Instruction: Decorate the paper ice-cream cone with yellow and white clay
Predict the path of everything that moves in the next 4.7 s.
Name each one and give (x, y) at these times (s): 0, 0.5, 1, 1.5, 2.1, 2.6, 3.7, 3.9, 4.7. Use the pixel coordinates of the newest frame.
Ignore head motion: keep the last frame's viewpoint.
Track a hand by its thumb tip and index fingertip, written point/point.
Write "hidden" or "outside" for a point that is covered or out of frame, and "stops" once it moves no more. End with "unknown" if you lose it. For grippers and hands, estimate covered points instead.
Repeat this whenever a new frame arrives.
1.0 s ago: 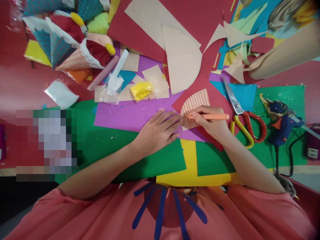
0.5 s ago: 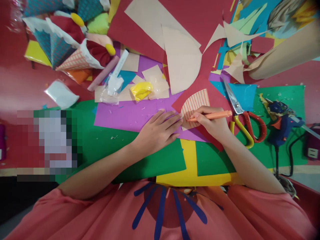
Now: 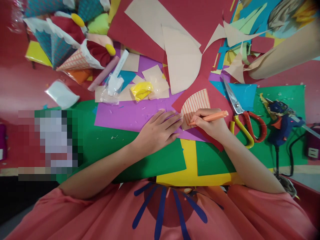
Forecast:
right hand: (194, 118)/(195, 127) (193, 120)/(197, 129) (191, 112)/(188, 113) (187, 114)/(183, 114) (187, 114)/(183, 114) (187, 115)/(186, 119) (189, 116)/(190, 123) (189, 117)/(191, 124) (192, 117)/(195, 127)

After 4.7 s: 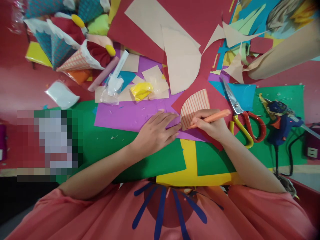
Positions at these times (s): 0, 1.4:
right hand: (191, 118)/(195, 127) (187, 115)/(185, 121)

